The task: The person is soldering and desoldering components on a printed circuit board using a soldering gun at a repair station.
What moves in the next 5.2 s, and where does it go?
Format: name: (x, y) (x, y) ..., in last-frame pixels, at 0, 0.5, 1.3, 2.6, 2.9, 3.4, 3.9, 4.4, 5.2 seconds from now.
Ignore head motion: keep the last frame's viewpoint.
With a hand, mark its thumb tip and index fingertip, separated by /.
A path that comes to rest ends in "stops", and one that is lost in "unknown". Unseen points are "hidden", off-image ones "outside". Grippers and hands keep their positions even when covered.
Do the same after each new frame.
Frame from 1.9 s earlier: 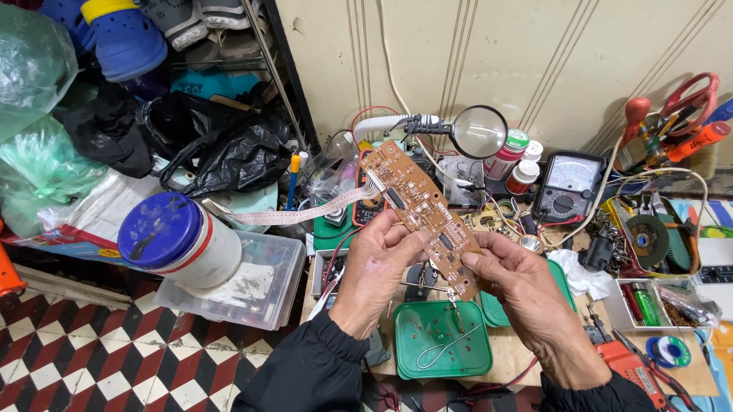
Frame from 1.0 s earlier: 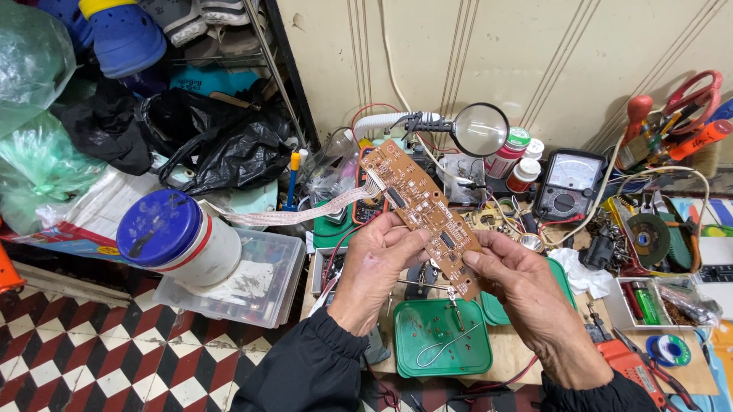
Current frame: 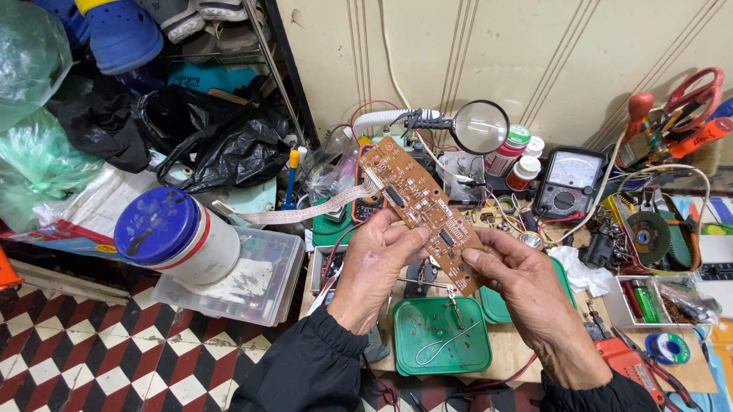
long brown and green circuit board with ribbon cable: (425, 215) (424, 215) (425, 214) (441, 213) (446, 215) (450, 216) (456, 218) (446, 225) (434, 235)
left hand: (427, 228)/(426, 213) (427, 228)/(424, 213) (423, 220)/(426, 217) (437, 221)/(425, 208) (443, 220)/(444, 220) (447, 223)/(426, 204) (450, 225)/(431, 205) (444, 233)/(437, 226) (432, 237)/(429, 241)
right hand: (465, 255)/(453, 238) (463, 256)/(454, 241) (456, 257)/(451, 238) (461, 265)/(451, 249) (463, 267)/(454, 252) (465, 269)/(454, 253) (468, 270)/(455, 258) (459, 273)/(449, 255) (442, 279)/(433, 265)

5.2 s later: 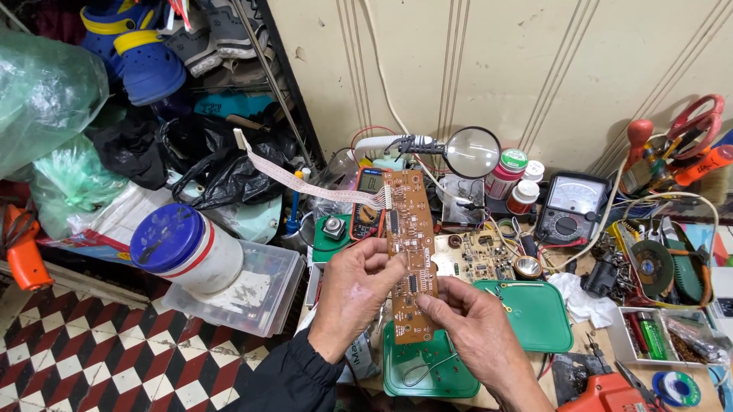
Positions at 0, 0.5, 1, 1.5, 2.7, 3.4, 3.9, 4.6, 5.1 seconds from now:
right hand: (420, 299)/(415, 284) (416, 300)/(410, 285) (416, 302)/(410, 287) (416, 302)/(409, 289) (415, 304)/(409, 297) (415, 304)/(409, 302) (414, 304)/(410, 304) (415, 304)/(408, 298) (413, 304)/(412, 308)

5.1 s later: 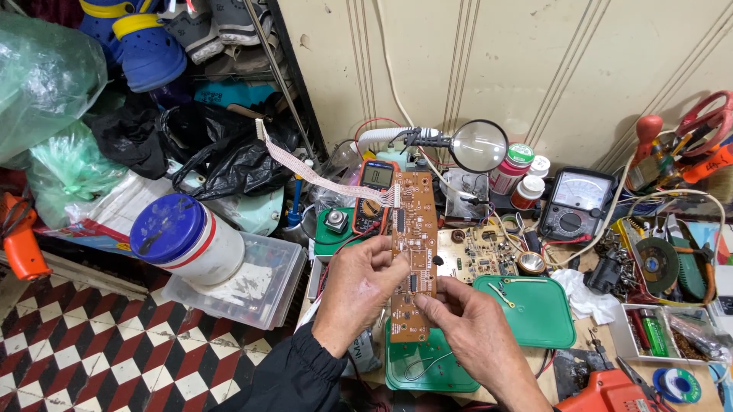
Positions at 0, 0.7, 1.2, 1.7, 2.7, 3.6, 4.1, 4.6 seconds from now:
long brown and green circuit board with ribbon cable: (413, 256) (413, 257) (416, 256) (419, 244) (363, 249) (404, 344) (427, 362) (422, 382)
left hand: (405, 257)/(414, 260) (405, 257)/(408, 250) (403, 254)/(396, 233) (401, 246)/(389, 244) (359, 274)/(383, 259) (403, 348)/(358, 321) (425, 369)/(385, 344) (421, 389)/(367, 363)
right hand: (418, 298)/(416, 302) (418, 298)/(417, 299) (419, 298)/(413, 298) (429, 294)/(421, 274) (377, 347)/(377, 323) outside/(437, 410) outside outside

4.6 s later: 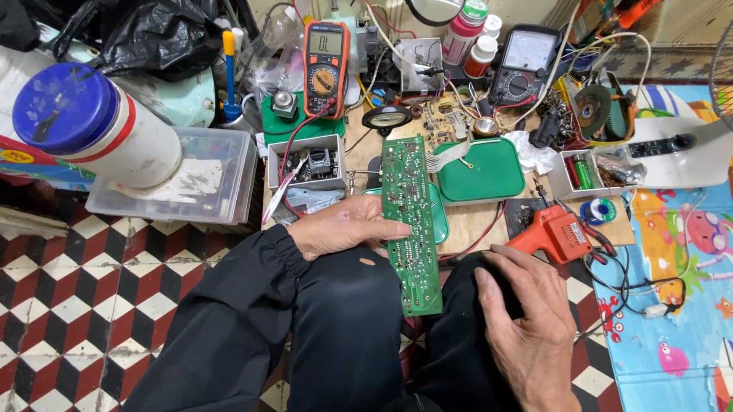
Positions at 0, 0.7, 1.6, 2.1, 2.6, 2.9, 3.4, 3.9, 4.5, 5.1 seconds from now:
long brown and green circuit board with ribbon cable: (410, 224) (417, 228) (422, 235) (421, 232) (427, 234) (430, 237) (430, 230) (426, 230) (422, 233) (424, 236)
orange soldering gun: (552, 235) (552, 235) (552, 235) (556, 239) (574, 236) (625, 267) (647, 287) (553, 268) (550, 280) (558, 291)
left hand: (410, 231)/(353, 220) (414, 224)/(373, 218) (422, 225)/(420, 232) (424, 226)/(426, 226) (424, 232)/(415, 236) (423, 236)/(431, 232) (416, 236)/(383, 221) (416, 231)/(423, 230) (414, 229)/(434, 222) (419, 234)/(438, 225)
right hand: (479, 275)/(487, 255) (531, 256)/(524, 251) (537, 243)/(549, 257) (527, 242)/(539, 260) (547, 230)/(559, 248) (581, 282)/(583, 291) (567, 318)/(560, 314) (496, 300)/(495, 319) (486, 306)/(492, 312) (492, 316)/(494, 319)

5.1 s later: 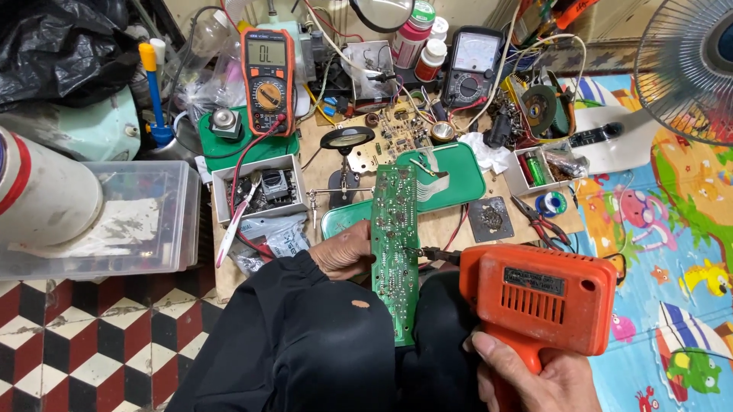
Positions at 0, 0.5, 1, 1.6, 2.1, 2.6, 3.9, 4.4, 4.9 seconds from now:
left hand: (390, 252)/(407, 238) (392, 250)/(411, 241) (395, 250)/(411, 239) (396, 256)/(387, 255) (397, 252)/(392, 254) (396, 252)/(392, 256) (394, 253)/(393, 253) (393, 254)/(395, 251) (395, 255)/(386, 253)
right hand: (476, 334)/(477, 334) (477, 330)/(482, 328) (477, 329)/(483, 326) (476, 335)/(491, 326) (477, 336)/(492, 322) (476, 338)/(491, 330) stops

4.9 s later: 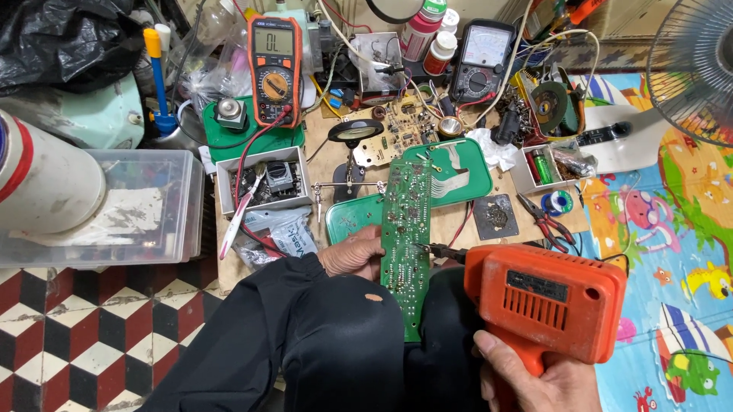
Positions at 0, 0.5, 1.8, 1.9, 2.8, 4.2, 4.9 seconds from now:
long brown and green circuit board with ribbon cable: (405, 246) (407, 247) (398, 243) (400, 244) (406, 249) (390, 88) (378, 34)
orange soldering gun: (543, 306) (547, 309) (547, 316) (549, 317) (679, 278) (431, 370) (431, 370)
left hand: (400, 251)/(391, 249) (401, 250)/(400, 248) (389, 246)/(382, 250) (387, 246)/(388, 248) (404, 243)/(419, 221) (391, 124)/(398, 138) (371, 150)/(353, 58)
right hand: (478, 333)/(493, 325) (481, 335)/(491, 337) (478, 342)/(483, 350) (478, 342)/(483, 343) (579, 269)/(567, 277) (465, 175)/(509, 83) (391, 145)/(412, 88)

